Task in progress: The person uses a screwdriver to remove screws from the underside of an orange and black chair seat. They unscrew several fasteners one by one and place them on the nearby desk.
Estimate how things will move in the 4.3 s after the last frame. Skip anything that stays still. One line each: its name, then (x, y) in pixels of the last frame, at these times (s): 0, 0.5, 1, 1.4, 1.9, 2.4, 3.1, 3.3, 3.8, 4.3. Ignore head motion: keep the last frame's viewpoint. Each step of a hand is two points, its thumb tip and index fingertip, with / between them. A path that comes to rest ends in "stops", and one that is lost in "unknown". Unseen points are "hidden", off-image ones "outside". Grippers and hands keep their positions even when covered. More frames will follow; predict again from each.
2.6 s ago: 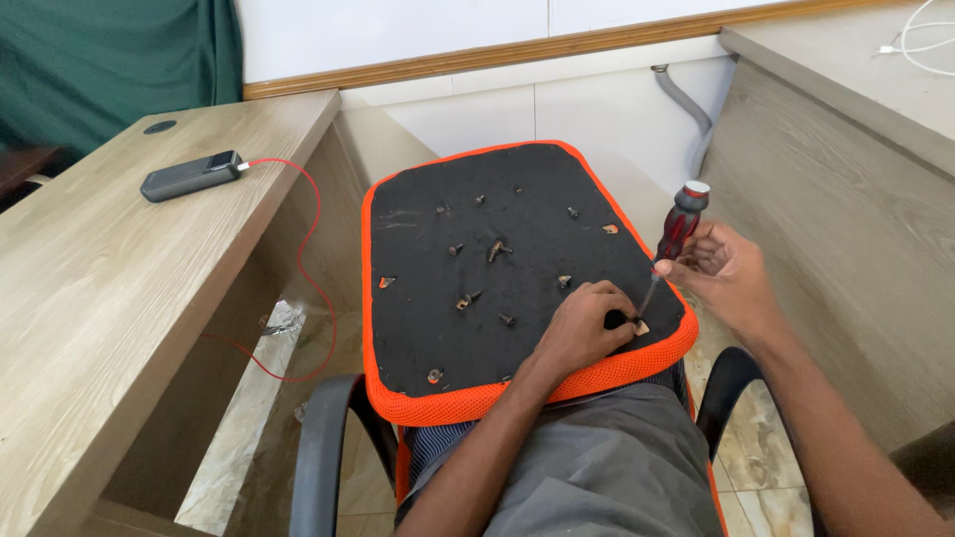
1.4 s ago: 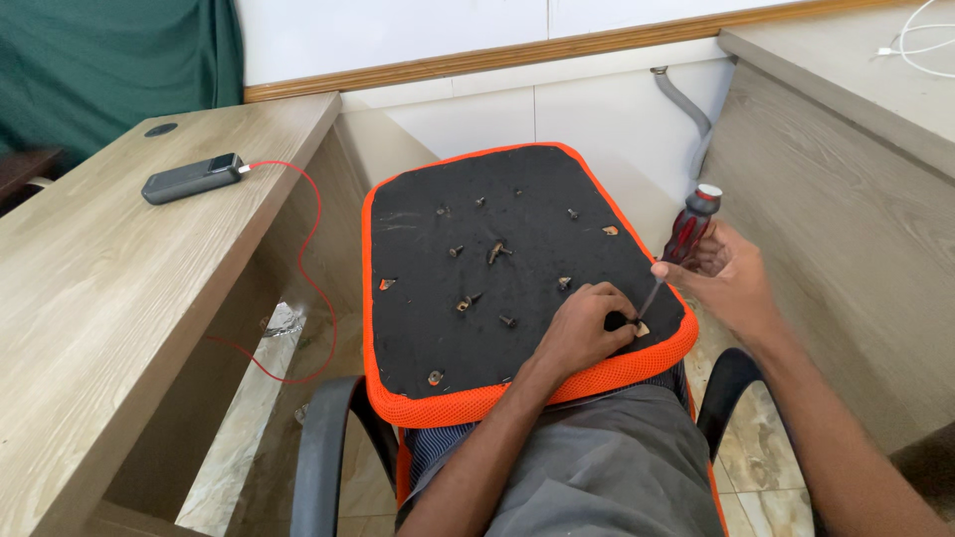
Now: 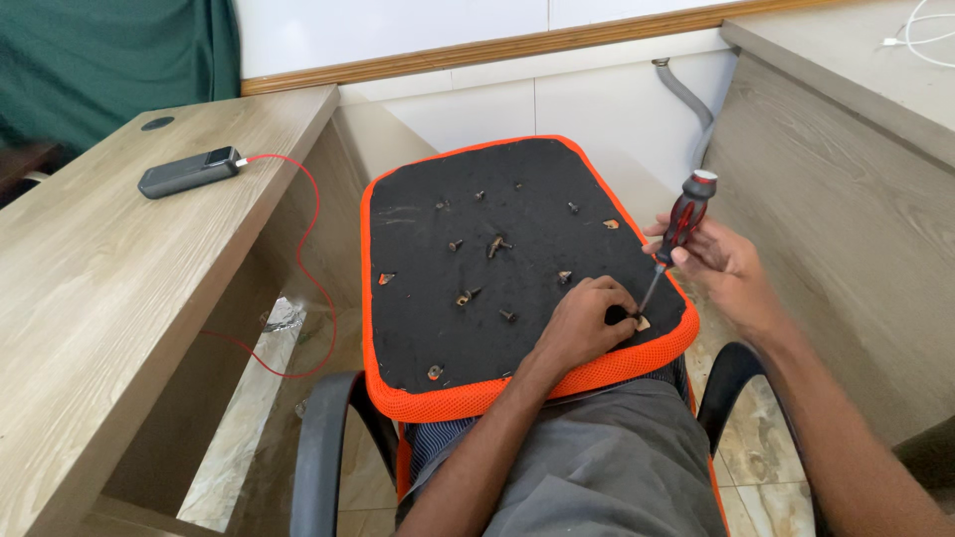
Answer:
right hand: (670, 256)/(662, 223) (665, 255)/(662, 230) (659, 265)/(667, 235) (665, 260)/(656, 233) (673, 256)/(659, 227) (669, 256)/(657, 230) (663, 256)/(674, 235) (673, 248)/(665, 229) (658, 259)/(662, 233) (654, 268)/(659, 236)

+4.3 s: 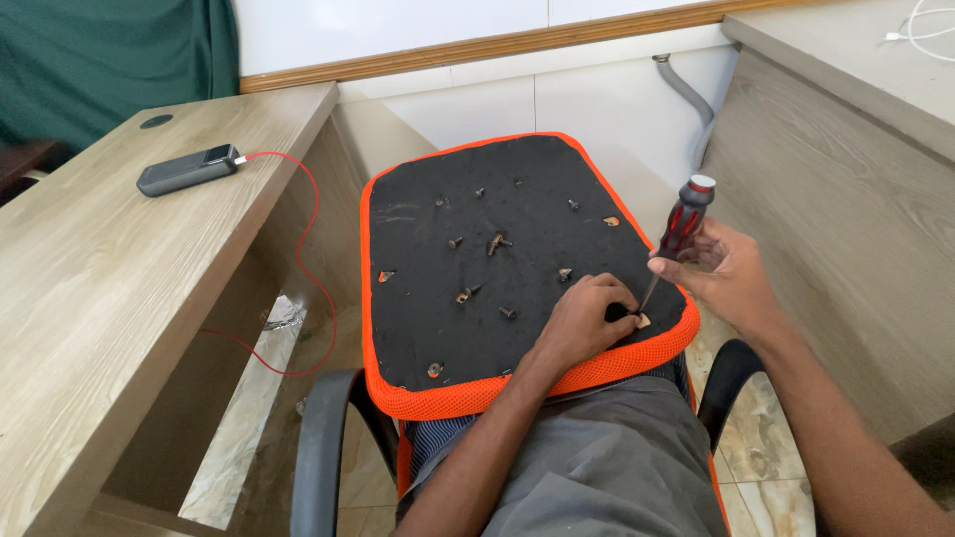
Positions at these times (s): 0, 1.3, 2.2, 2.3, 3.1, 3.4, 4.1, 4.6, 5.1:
red and black screwdriver: (677, 230) (673, 228) (665, 231) (666, 232) (657, 227) (667, 231) (676, 227) stops
right hand: (655, 265)/(661, 234) (655, 265)/(650, 237) (657, 267)/(652, 248) (654, 269)/(656, 244) (660, 266)/(646, 247) (658, 271)/(647, 245) (661, 261)/(650, 237) stops

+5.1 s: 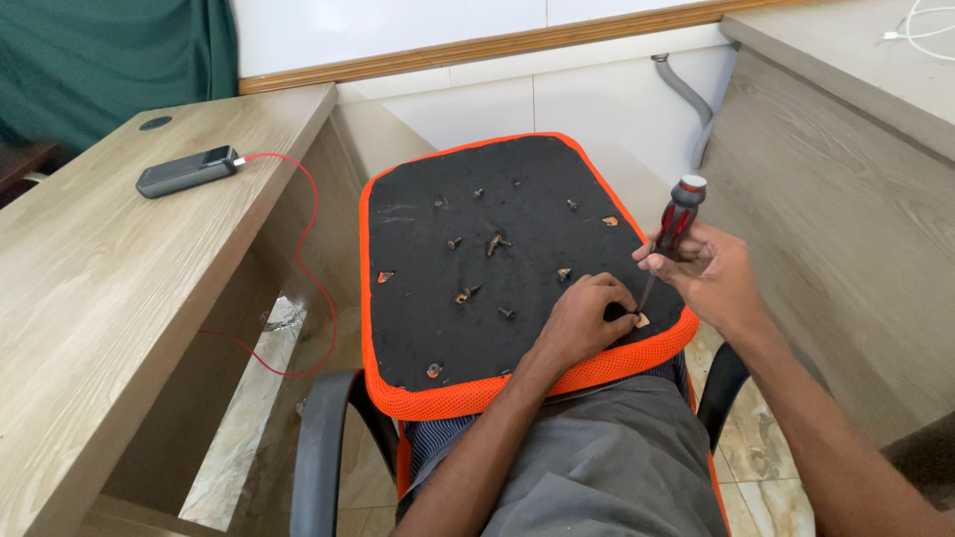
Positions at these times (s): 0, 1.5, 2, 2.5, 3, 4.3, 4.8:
red and black screwdriver: (673, 228) (675, 236) (711, 209) (650, 231) (601, 279) (559, 309) (576, 278)
small dark screw: (636, 312) (639, 313) (665, 306) hidden hidden hidden hidden
left hand: (636, 323)/(632, 313) (586, 362)/(579, 312) (552, 342)/(554, 313) (491, 326)/(513, 308) (470, 302)/(469, 294) (493, 315)/(482, 284) (502, 311)/(490, 309)
right hand: (650, 259)/(652, 237) (659, 254)/(664, 230) (691, 228)/(696, 212) (638, 256)/(644, 239) (599, 302)/(599, 281) (564, 325)/(560, 298) (579, 292)/(575, 268)

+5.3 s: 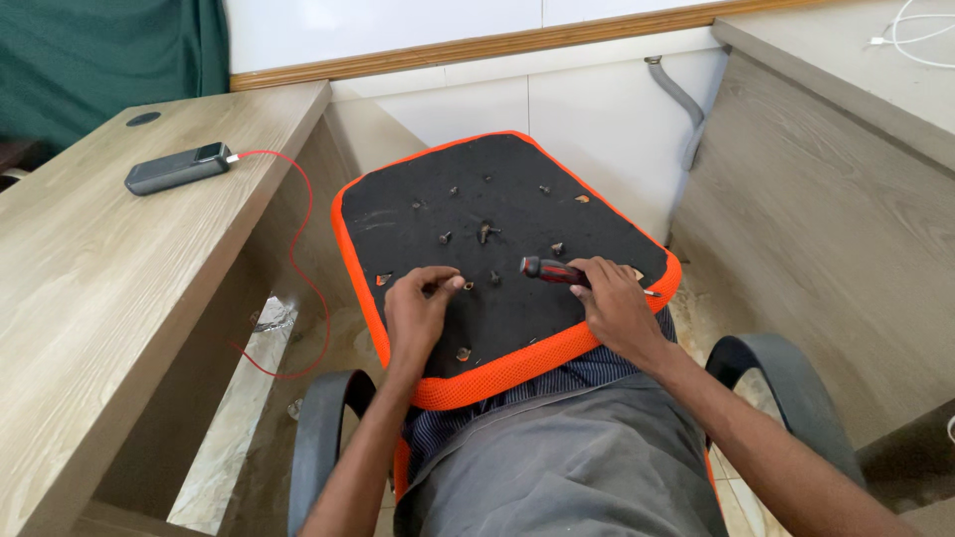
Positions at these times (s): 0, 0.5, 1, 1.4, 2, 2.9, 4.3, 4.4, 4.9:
red and black screwdriver: (573, 276) (539, 211) (505, 230) (503, 261) (508, 259) (549, 254) stops
left hand: (461, 280)/(453, 270) (469, 287)/(462, 278) (485, 286)/(476, 282) (487, 286)/(480, 283) (493, 280)/(478, 269) (485, 287)/(483, 270) stops
right hand: (573, 288)/(571, 268) (528, 227)/(532, 216) (491, 243)/(493, 227) (482, 273)/(496, 259) (489, 270)/(498, 258) (523, 255)/(531, 238) (516, 253)/(529, 238) stops

